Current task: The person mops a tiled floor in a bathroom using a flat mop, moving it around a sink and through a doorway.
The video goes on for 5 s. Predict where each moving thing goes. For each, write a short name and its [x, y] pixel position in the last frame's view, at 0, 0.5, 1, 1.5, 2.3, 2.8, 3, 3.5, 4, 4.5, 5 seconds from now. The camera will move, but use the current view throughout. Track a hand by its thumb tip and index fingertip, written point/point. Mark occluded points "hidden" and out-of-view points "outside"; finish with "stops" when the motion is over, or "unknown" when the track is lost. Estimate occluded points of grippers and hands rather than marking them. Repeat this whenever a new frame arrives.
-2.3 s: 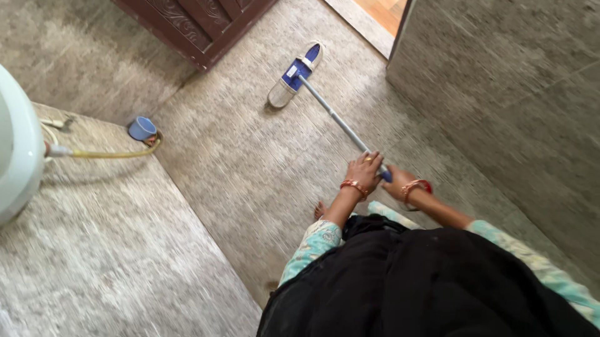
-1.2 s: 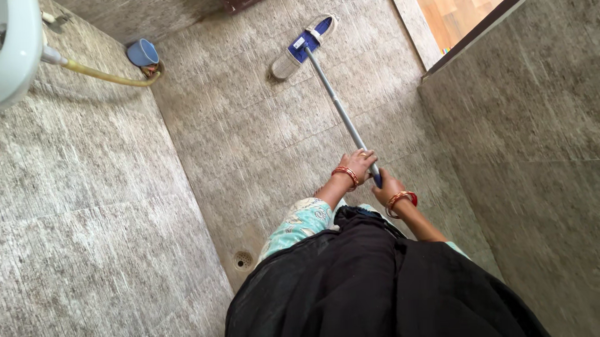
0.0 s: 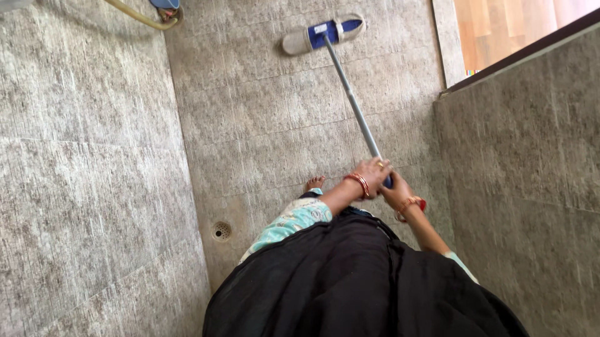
blue and white flat mop with grey handle: [350, 94] [365, 130] [367, 145] [336, 84] [360, 149] [324, 87] [326, 91] [360, 162] [318, 109] [321, 113] [341, 154]
left hand: [376, 192]/[390, 166] [414, 230]/[418, 205] [429, 252]/[432, 229] [368, 174]/[379, 153] [422, 242]/[430, 226] [358, 164]/[369, 151] [366, 167]/[376, 154] [438, 252]/[442, 237] [370, 190]/[369, 175] [381, 190]/[381, 176] [430, 235]/[431, 217]
right hand: [377, 187]/[387, 174] [411, 221]/[415, 209] [428, 246]/[429, 234] [370, 173]/[377, 161] [429, 248]/[430, 229] [361, 170]/[367, 161] [369, 174]/[374, 163] [444, 263]/[446, 238] [368, 200]/[374, 177] [380, 200]/[386, 180] [437, 249]/[439, 220]

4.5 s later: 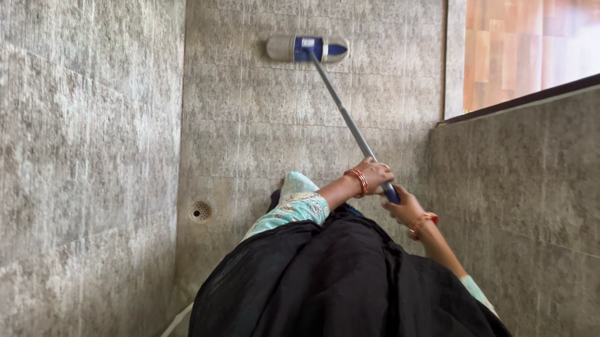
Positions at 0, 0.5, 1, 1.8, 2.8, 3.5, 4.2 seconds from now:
blue and white flat mop with grey handle: [343, 110] [357, 152] [316, 88] [351, 158] [305, 97] [301, 104] [325, 104]
left hand: [386, 195]/[387, 182] [428, 244]/[430, 228] [356, 174]/[358, 160] [428, 250]/[430, 232] [358, 173]/[360, 164] [353, 175]/[354, 167] [378, 178]/[383, 169]
right hand: [383, 204]/[390, 187] [432, 258]/[436, 233] [355, 184]/[362, 164] [435, 261]/[439, 233] [361, 185]/[367, 167] [357, 188]/[360, 173] [381, 192]/[384, 178]

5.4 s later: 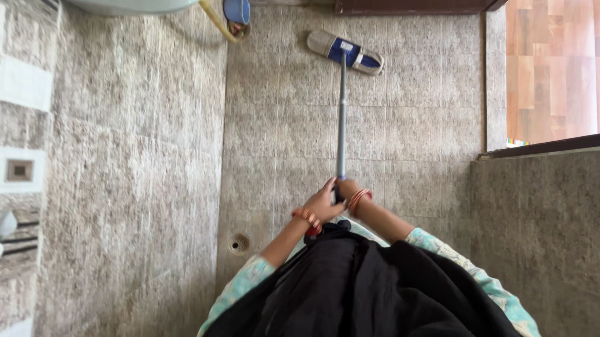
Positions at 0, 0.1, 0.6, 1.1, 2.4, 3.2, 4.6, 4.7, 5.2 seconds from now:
blue and white flat mop with grey handle: [343, 103] [337, 107] [347, 88] [355, 85] [334, 170] [363, 106] [365, 113] [360, 122] [345, 170]
left hand: [344, 204]/[333, 173] [330, 213]/[316, 180] [342, 181]/[318, 158] [331, 184]/[323, 167] [296, 266]/[290, 249] [350, 196]/[336, 180] [342, 197]/[329, 187] [336, 207]/[324, 198] [304, 267]/[301, 260]
right hand: [335, 178]/[332, 187] [319, 187]/[319, 195] [324, 166]/[324, 176] [342, 172]/[326, 158] [302, 255]/[293, 242] [354, 193]/[346, 174] [342, 200]/[334, 184] [334, 210]/[326, 197] [303, 262]/[298, 251]

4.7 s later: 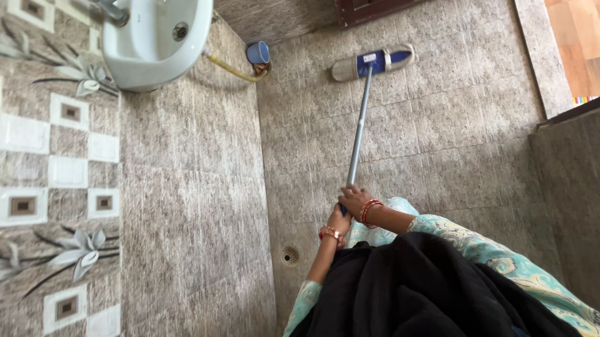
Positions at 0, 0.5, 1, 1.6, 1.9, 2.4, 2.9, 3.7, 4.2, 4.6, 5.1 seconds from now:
blue and white flat mop with grey handle: [361, 123] [351, 170] [370, 110] [354, 159] [356, 159] [375, 102] [357, 159] [376, 101] [360, 151] [355, 166] [385, 104]
left hand: [353, 207]/[343, 201] [323, 265]/[321, 260] [358, 195]/[353, 187] [323, 248]/[321, 243] [327, 250]/[326, 245] [361, 186]/[353, 179] [329, 249]/[325, 239] [357, 187]/[351, 179] [331, 238]/[326, 229] [318, 259]/[315, 246] [370, 190]/[359, 180]
right hand: [350, 210]/[341, 199] [325, 262]/[321, 252] [359, 189]/[355, 172] [327, 251]/[319, 235] [328, 252]/[322, 236] [364, 191]/[358, 171] [330, 254]/[323, 237] [365, 189]/[357, 171] [332, 236]/[325, 227] [321, 257]/[318, 246] [371, 189]/[364, 176]

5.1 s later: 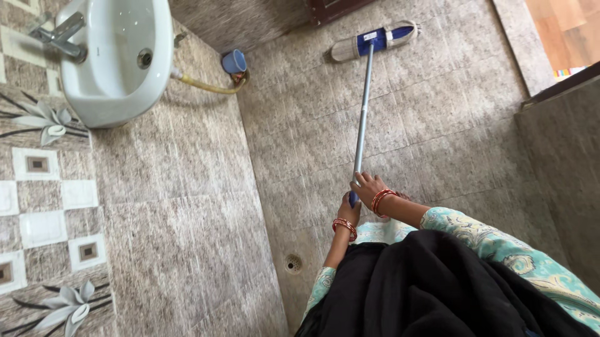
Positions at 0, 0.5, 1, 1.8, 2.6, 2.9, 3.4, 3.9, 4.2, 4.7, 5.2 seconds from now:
blue and white flat mop with grey handle: [365, 109] [353, 166] [359, 147] [430, 87] [401, 75] [431, 119] [450, 163] [403, 88] [423, 110] [449, 153] [402, 89]
left hand: [360, 198]/[349, 187] [333, 263]/[327, 250] [341, 243]/[334, 234] [466, 174]/[484, 157] [411, 164]/[427, 144] [463, 219]/[474, 198] [514, 277]/[525, 254] [438, 196]/[441, 164] [493, 229]/[496, 191] [550, 293]/[554, 263] [442, 194]/[446, 177]
right hand: [361, 196]/[353, 183] [339, 257]/[333, 248] [339, 237]/[333, 228] [485, 181]/[490, 165] [416, 155]/[424, 147] [468, 210]/[471, 197] [518, 273]/[516, 252] [437, 172]/[441, 159] [475, 190]/[472, 183] [536, 262]/[528, 255] [438, 175]/[439, 159]

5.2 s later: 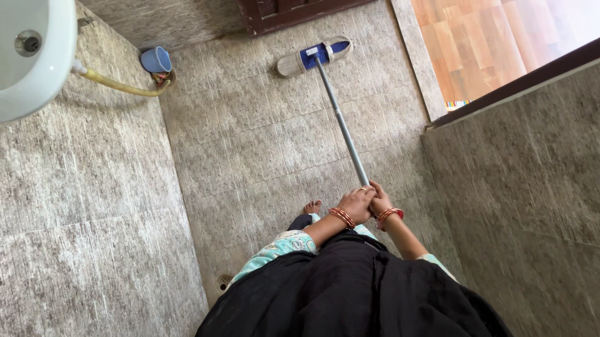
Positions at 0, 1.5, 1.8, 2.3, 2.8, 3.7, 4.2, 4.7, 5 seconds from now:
blue and white flat mop with grey handle: [337, 111] [338, 107] [365, 145] [369, 155] [341, 101] [365, 140] [342, 101] [378, 165] [371, 154]
left hand: [372, 209]/[375, 194] [376, 206]/[376, 189] [422, 248]/[426, 228] [440, 265]/[441, 244] [382, 195]/[380, 178] [428, 240]/[432, 218] [382, 194]/[380, 177] [447, 277]/[451, 255] [434, 263]/[436, 241]
right hand: [367, 191]/[368, 176] [369, 184]/[369, 173] [418, 223]/[410, 216] [429, 236]/[422, 235] [376, 177]/[374, 166] [415, 217]/[410, 212] [375, 179]/[377, 166] [435, 245]/[428, 245] [423, 239]/[416, 229]

